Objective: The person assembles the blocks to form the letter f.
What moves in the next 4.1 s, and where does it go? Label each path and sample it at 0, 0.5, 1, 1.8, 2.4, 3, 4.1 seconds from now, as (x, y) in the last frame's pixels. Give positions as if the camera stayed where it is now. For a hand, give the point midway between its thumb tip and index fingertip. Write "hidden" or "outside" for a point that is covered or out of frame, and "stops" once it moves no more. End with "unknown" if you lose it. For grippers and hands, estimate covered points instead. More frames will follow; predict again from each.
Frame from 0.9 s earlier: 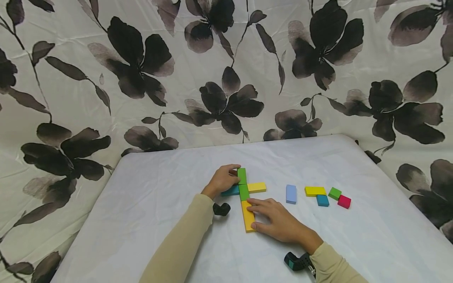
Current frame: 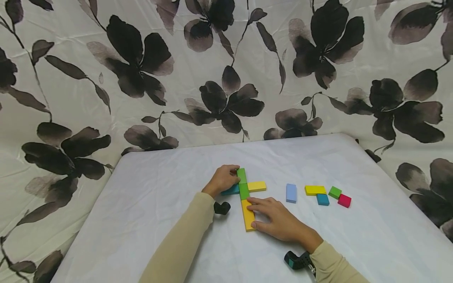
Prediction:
left hand: (233, 172) (233, 173) (233, 173) (229, 172) (232, 192) (236, 201) (240, 211)
right hand: (242, 214) (242, 214) (242, 214) (242, 214) (243, 211) (254, 200) (283, 185)

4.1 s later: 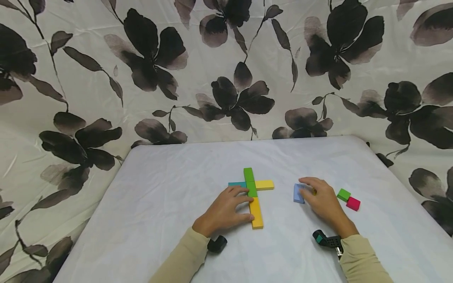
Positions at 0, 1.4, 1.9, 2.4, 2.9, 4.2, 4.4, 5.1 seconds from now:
light blue rectangular block: (298, 193) (294, 195) (294, 195) (285, 184) (271, 170) (261, 160) (261, 161) (257, 159)
right hand: (292, 184) (283, 188) (284, 189) (275, 178) (264, 165) (255, 155) (255, 156) (251, 154)

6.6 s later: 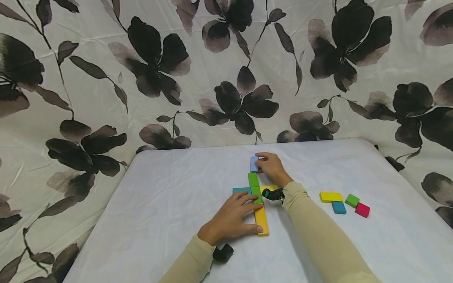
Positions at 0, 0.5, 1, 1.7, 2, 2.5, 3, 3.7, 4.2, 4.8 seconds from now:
right hand: (248, 158) (247, 158) (246, 159) (246, 160) (246, 160) (246, 162) (249, 161) (259, 167) (273, 174) (294, 176)

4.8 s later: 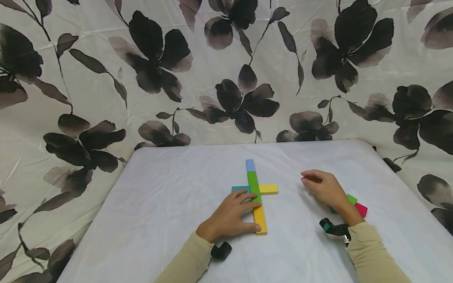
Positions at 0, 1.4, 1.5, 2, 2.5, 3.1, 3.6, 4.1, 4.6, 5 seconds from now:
bright yellow rectangular block: (329, 197) (329, 197) (326, 197) (327, 197) (325, 196) (319, 192) (314, 190) (310, 186) (300, 185) (291, 178)
right hand: (293, 176) (311, 190) (312, 191) (313, 194) (311, 193) (309, 182) (304, 179) (299, 175) (290, 174) (282, 169)

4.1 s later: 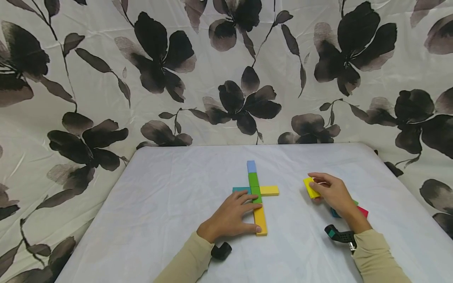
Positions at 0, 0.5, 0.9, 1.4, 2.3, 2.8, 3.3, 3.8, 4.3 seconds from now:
bright yellow rectangular block: (311, 188) (302, 186) (293, 180) (286, 175) (275, 172) (272, 171) (268, 170) (264, 165) (261, 160)
right hand: (301, 177) (292, 176) (284, 171) (277, 166) (269, 164) (265, 164) (262, 162) (258, 158) (256, 154)

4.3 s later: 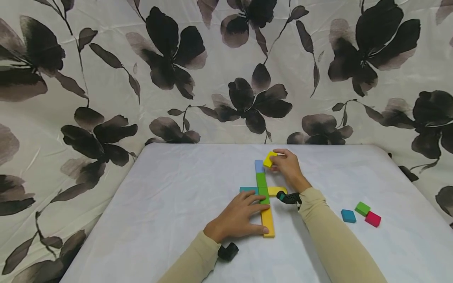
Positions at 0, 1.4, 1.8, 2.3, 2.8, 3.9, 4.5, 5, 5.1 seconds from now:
bright yellow rectangular block: (270, 160) (267, 152) (268, 150) (268, 150) (266, 151) stops

